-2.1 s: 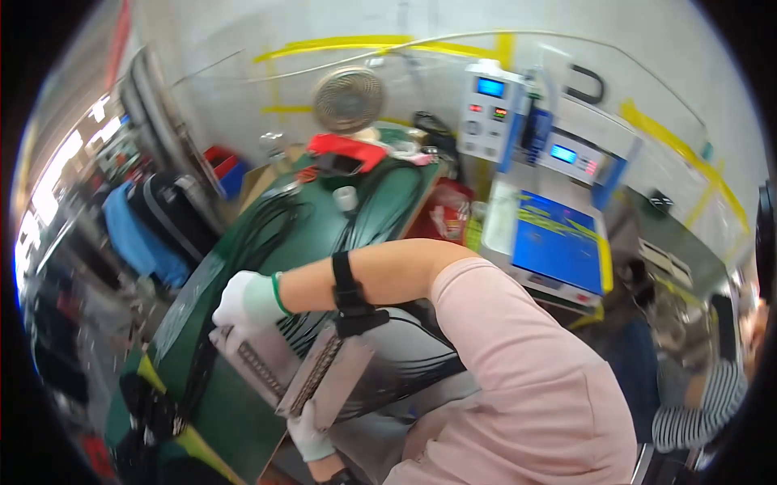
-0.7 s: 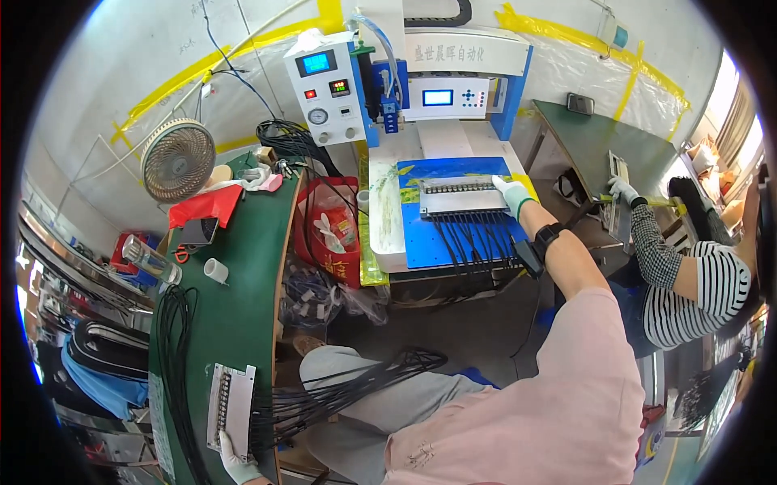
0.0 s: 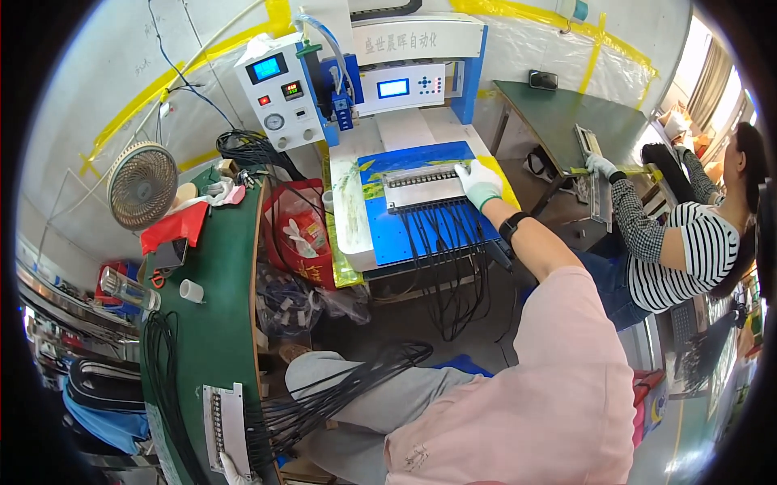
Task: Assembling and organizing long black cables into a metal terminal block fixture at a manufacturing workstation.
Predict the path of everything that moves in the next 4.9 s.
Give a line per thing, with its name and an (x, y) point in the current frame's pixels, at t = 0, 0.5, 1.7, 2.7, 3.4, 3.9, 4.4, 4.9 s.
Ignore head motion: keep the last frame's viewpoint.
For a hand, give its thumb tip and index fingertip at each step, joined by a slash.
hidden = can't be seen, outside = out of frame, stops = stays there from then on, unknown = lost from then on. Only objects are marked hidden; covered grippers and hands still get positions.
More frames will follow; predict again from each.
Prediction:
metal fixture loaded with black cables: (425, 187) (427, 186) (415, 150) stops
hinged metal cable fixture: (226, 427) (225, 428) (227, 428) (236, 432) (238, 432) (238, 435) (238, 431) (234, 444)
bundle of black cables: (340, 390) (342, 391) (333, 391) (303, 427) stops
left hand: (218, 457)/(226, 449) (217, 457)/(227, 447) (233, 461)/(234, 461) (260, 467)/(234, 470) (260, 467)/(234, 471) (261, 467)/(232, 470) (262, 468)/(235, 470) (254, 475)/(231, 473)
right hand: (457, 166)/(469, 171) (463, 169)/(472, 168) (298, 314)/(289, 305) (235, 396)/(235, 379) (235, 396)/(238, 379) (234, 396)/(237, 379) (236, 392)/(235, 376) (197, 427)/(192, 408)

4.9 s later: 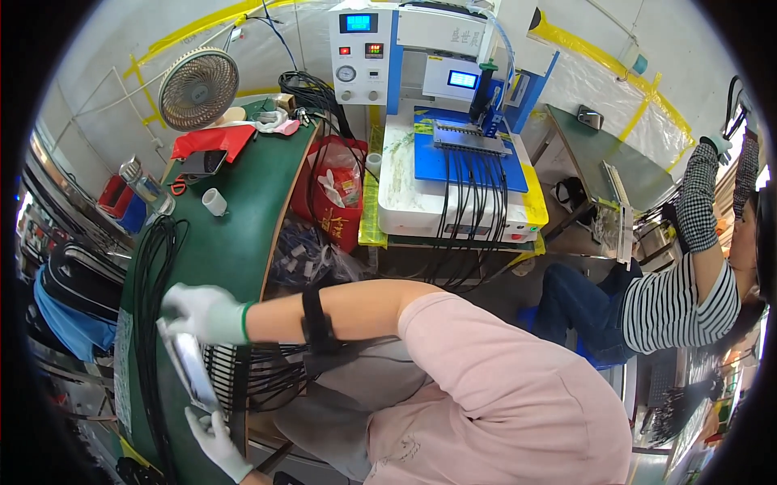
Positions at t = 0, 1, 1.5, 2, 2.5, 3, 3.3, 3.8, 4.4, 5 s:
hinged metal cable fixture: (206, 371) (217, 381) (214, 408) (217, 407) (211, 425) (211, 425) (211, 425) (210, 427) (212, 416) (219, 408)
bundle of black cables: (279, 378) (270, 361) (250, 372) (329, 373) (313, 416) (228, 460) (143, 407) (151, 384) stops
left hand: (214, 414)/(190, 407) (242, 436)/(199, 425) (246, 424)/(204, 416) (242, 421)/(200, 411) (278, 414)/(286, 385) outside outside/(159, 472) (228, 464)/(207, 459) (228, 453)/(204, 454) unknown
right hand: (175, 339)/(175, 318) (275, 372)/(266, 367) (245, 375)/(247, 387) (306, 367)/(309, 377) (334, 412)/(327, 403) (279, 289)/(258, 295) (134, 262)/(114, 266) (206, 370)/(175, 353) (235, 403)/(200, 389) (234, 400)/(205, 388)

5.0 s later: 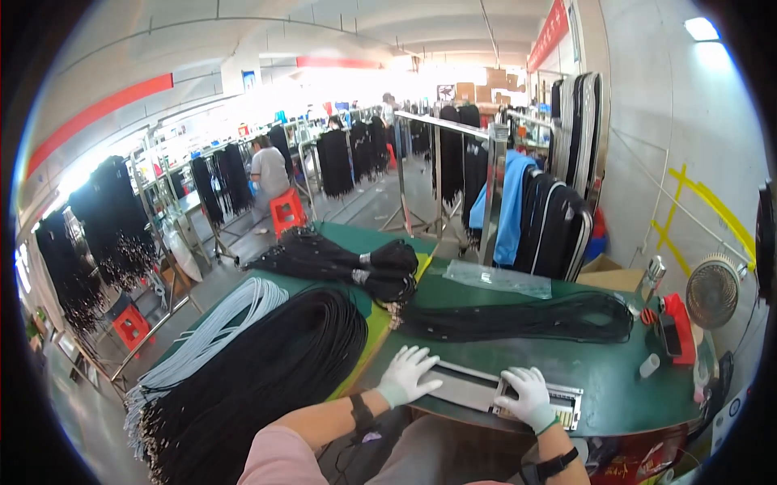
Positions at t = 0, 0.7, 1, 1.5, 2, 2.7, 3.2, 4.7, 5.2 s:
hinged metal cable fixture: (498, 394) (493, 393) (490, 398) (465, 402) (463, 403) (472, 402) (473, 402) hidden (469, 401)
looped bundle of black cables: hidden hidden hidden hidden hidden hidden hidden (259, 352) (244, 335)
right hand: (494, 403)/(505, 375) (492, 416)/(498, 378) (497, 421)/(495, 387) (485, 422)/(462, 401) (517, 357)/(507, 353) (522, 358)/(512, 352) (523, 356)/(512, 351) unknown

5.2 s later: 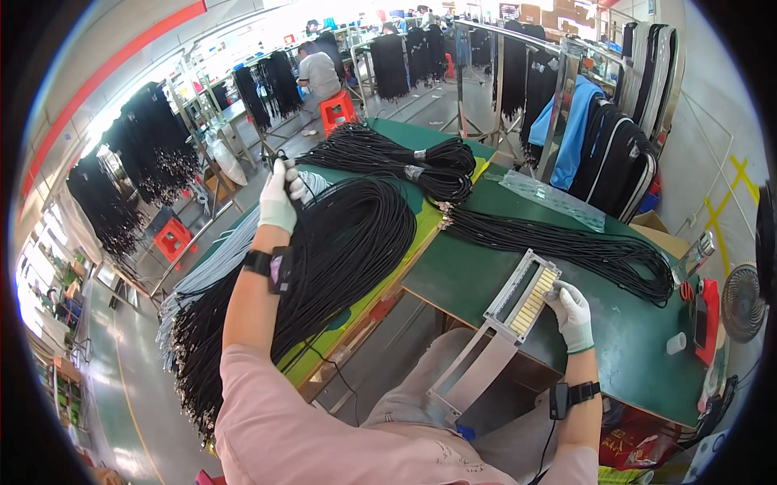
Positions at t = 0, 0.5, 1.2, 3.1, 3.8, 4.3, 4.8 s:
looped bundle of black cables: (289, 230) (287, 275) (321, 279) (525, 332) (620, 342) (625, 354) (625, 351)
left hand: (282, 159)/(297, 165) (365, 272)/(361, 279) (395, 336)/(394, 314) (360, 242)/(371, 236) (520, 283)/(532, 267) (545, 291)/(546, 269) (538, 283)/(548, 267)
right hand: (565, 291)/(555, 282) (527, 271)/(502, 273) (413, 266)/(403, 285) (653, 346)/(646, 348) (610, 362)/(634, 353) (607, 356)/(630, 348) (609, 356)/(631, 347)

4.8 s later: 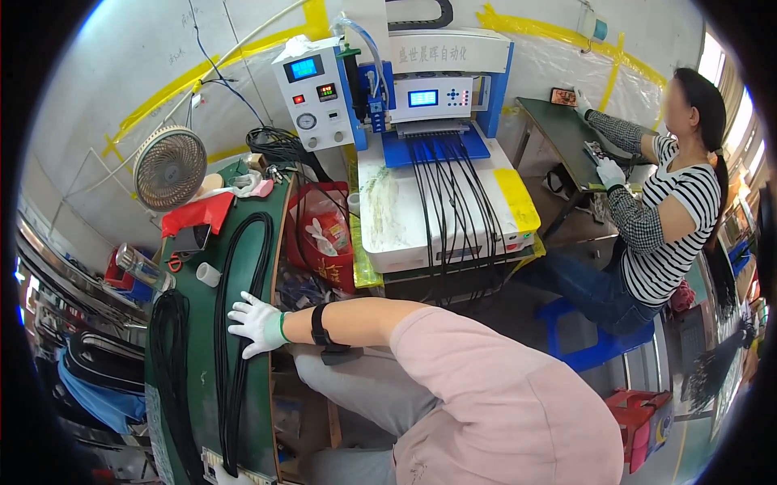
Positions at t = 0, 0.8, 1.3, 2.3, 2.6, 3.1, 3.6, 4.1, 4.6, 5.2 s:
looped bundle of black cables: (238, 333) (214, 388) (223, 388) (225, 337) (220, 348) (225, 338) (215, 368) (210, 396) (207, 408) (207, 408)
left hand: (225, 457)/(209, 448) (238, 473)/(218, 463) (242, 456)/(229, 453) (249, 470)/(230, 463) outside outside (251, 482)/(225, 476) outside outside outside
right hand: (248, 355)/(232, 328) (232, 347)/(221, 331) (240, 308)/(226, 300) (240, 447)/(236, 447) (244, 440)/(239, 440) (251, 441)/(240, 434) (262, 450)/(241, 441) (229, 439)/(215, 430) (239, 446)/(235, 443) (260, 462)/(255, 459)

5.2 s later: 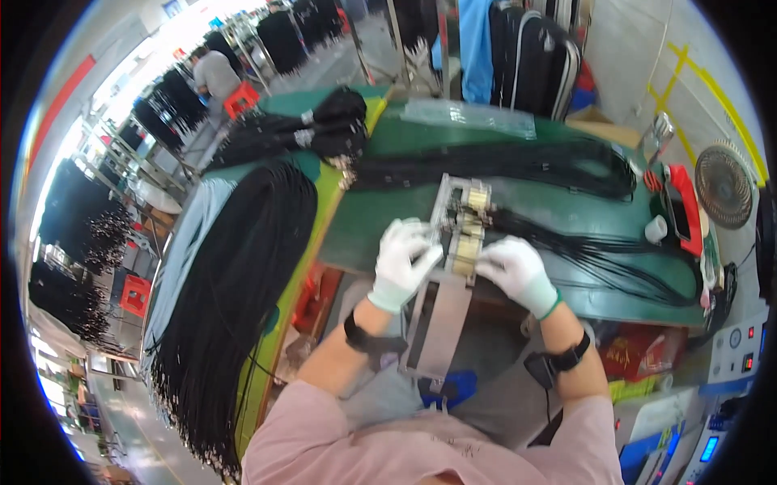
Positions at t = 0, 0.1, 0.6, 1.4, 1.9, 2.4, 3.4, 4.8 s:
left hand: (437, 252)/(432, 251) (432, 244)/(429, 242) (423, 243)/(426, 240) (429, 242)/(429, 237) (460, 265)/(443, 229) (451, 252)/(444, 246) (421, 237)/(422, 238) (443, 243)/(437, 240)
right hand: (481, 269)/(485, 261) (484, 263)/(488, 258) (480, 267)/(486, 263) (477, 266)/(488, 268) (486, 256)/(494, 251) (486, 257)/(492, 252) (490, 262)/(494, 258) (489, 230)/(491, 225)

